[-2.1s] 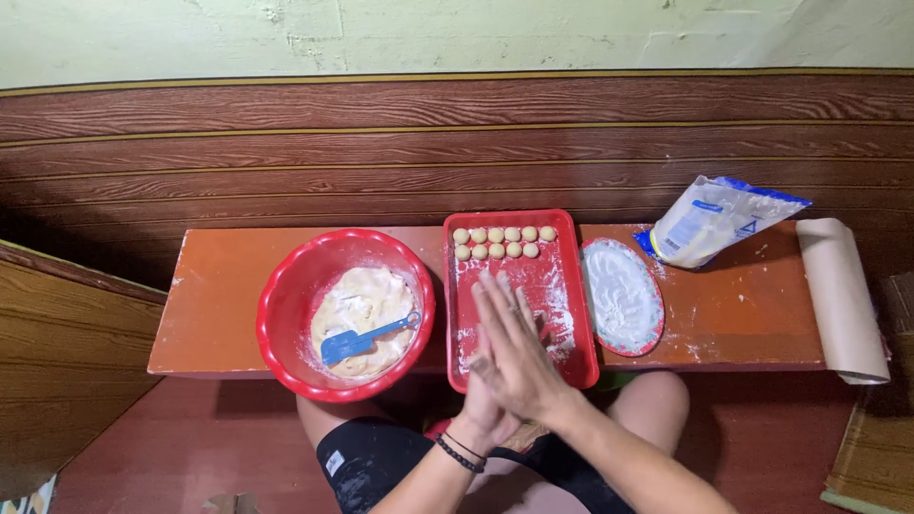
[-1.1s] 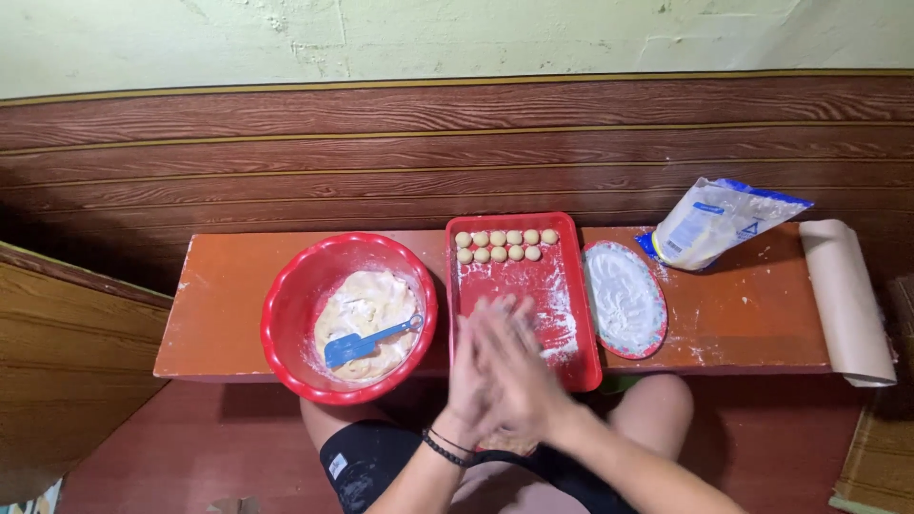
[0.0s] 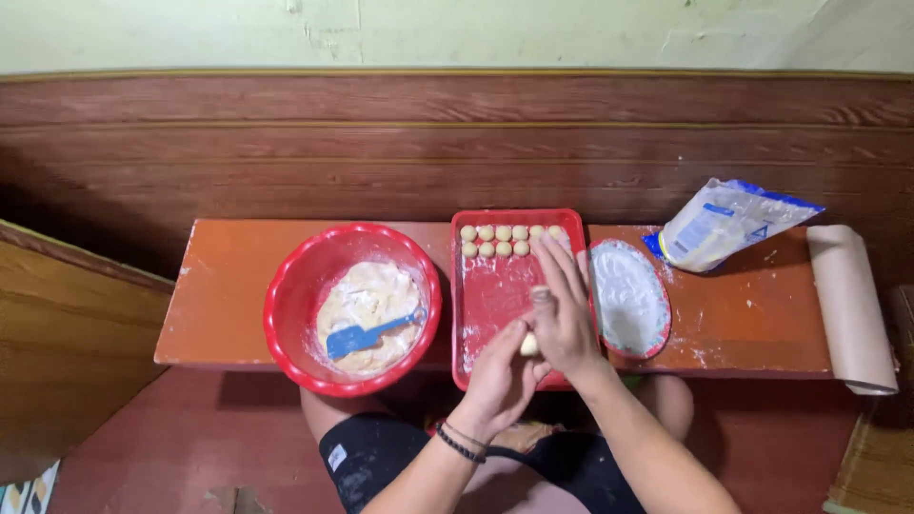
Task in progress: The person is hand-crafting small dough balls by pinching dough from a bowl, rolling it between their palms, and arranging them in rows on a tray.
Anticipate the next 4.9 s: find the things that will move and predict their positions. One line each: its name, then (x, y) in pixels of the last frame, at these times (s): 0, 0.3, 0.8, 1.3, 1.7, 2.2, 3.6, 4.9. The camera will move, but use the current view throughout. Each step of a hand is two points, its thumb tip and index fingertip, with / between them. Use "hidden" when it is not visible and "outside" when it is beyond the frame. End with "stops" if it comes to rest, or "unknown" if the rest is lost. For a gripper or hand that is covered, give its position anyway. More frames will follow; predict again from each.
small round dough ball: (528, 344) (511, 345) (515, 342) (519, 339) (523, 339) (536, 337) (555, 252) (548, 243)
left hand: (520, 325)/(550, 312) (497, 311)/(518, 334) (474, 306)/(520, 290) (505, 319)/(528, 323) (511, 321)/(532, 330) (517, 367)/(522, 365) (524, 398)/(521, 384) (539, 312)/(535, 269)
right hand: (541, 290)/(534, 242) (551, 305)/(535, 284) (468, 389)/(469, 329) (533, 356)/(516, 319) (514, 352)/(512, 320) (536, 348)/(531, 327) (551, 262)/(558, 247) (548, 283)/(532, 288)

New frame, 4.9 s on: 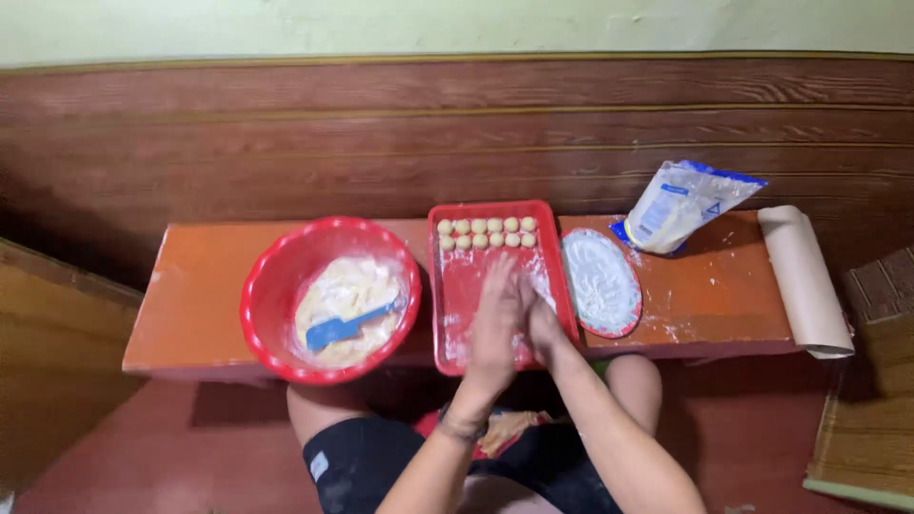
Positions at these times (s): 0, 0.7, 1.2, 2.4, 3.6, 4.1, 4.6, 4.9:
blue spatula: (348, 327) (350, 326) (335, 289) (342, 274) (350, 310) (351, 324) (361, 327) (355, 334)
left hand: (516, 295)/(511, 257) (339, 304)/(307, 268) (318, 314)/(306, 287) (330, 308)/(328, 296) (321, 307)/(322, 302) (316, 309)/(317, 304) (318, 305)/(309, 288) (386, 312)/(394, 300)
right hand: (526, 276)/(511, 283) (400, 319)/(387, 303) (384, 299)/(377, 293) (367, 296)/(370, 288) (367, 316)/(361, 321) (367, 325)/(366, 334) (373, 319)/(365, 301) (423, 310)/(412, 299)

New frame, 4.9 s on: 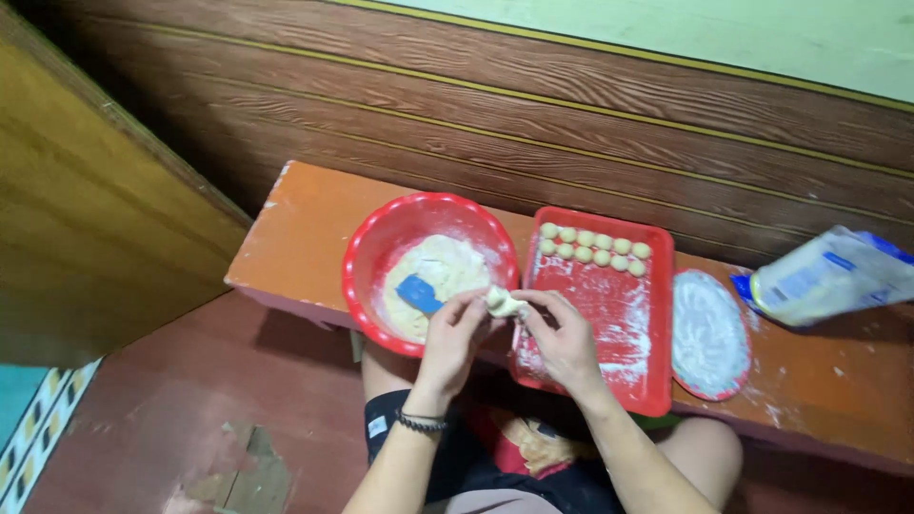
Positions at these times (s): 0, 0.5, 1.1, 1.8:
irregular piece of dough: (503, 303) (597, 364) (611, 373) (606, 367)
left hand: (482, 302)/(491, 292) (595, 359)/(592, 353) (606, 377)/(608, 351) (548, 357)/(554, 341)
right hand: (520, 312)/(512, 297) (597, 383)/(601, 357) (618, 380)/(623, 361) (609, 381)/(606, 360)

